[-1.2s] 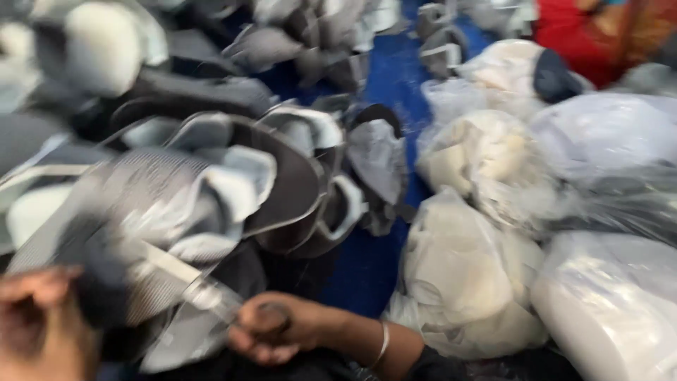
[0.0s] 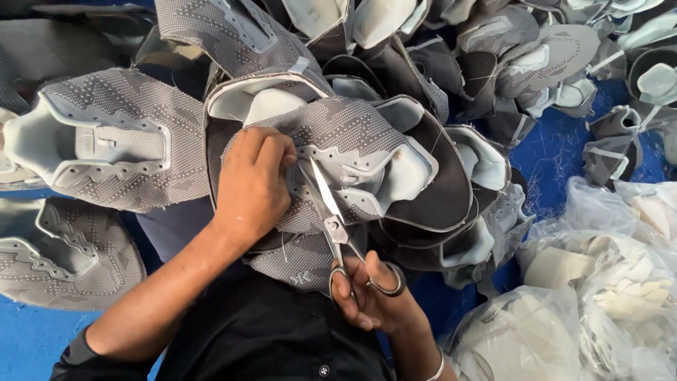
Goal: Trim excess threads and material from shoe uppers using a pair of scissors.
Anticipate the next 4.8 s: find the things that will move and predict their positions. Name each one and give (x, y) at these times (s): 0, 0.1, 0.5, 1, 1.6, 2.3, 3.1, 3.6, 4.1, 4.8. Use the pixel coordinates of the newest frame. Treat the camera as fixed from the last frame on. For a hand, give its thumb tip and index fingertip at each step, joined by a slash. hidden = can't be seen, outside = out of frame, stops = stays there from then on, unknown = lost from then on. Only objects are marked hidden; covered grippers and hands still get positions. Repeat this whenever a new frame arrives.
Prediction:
metal scissors: (335, 228) (334, 224) (331, 231) (375, 256) (373, 253) (363, 250) (378, 246) (373, 245) (375, 244) (365, 241)
gray knit shoe upper: (328, 161) (327, 161) (327, 161) (324, 155) (324, 154) (323, 155) (330, 147) (260, 50) (316, 136) (325, 134)
left hand: (280, 161)/(286, 153) (284, 160)/(286, 152) (282, 160)/(286, 151) (318, 179)/(319, 164) (323, 179)/(338, 171) (328, 171)/(333, 173) (262, 186)/(233, 160) (278, 133)/(261, 131) (282, 223)/(309, 197) (330, 181)/(341, 168)
right hand: (381, 249)/(338, 277) (372, 245)/(345, 285) (368, 251)/(340, 285) (407, 302)/(375, 314) (406, 294)/(364, 295) (405, 292)/(369, 313) (401, 294)/(367, 298) (392, 295)/(361, 301) (397, 286)/(365, 294) (387, 279)/(360, 291)

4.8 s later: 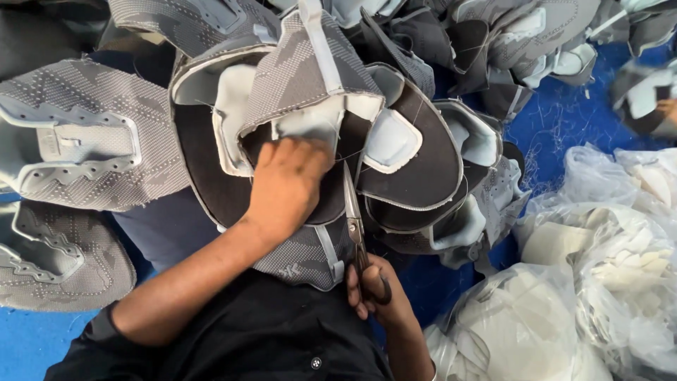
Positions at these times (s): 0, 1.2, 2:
metal scissors: (355, 231) (341, 233) (330, 228)
left hand: (315, 170)/(325, 156) (273, 160)/(270, 159) (292, 187)/(293, 184)

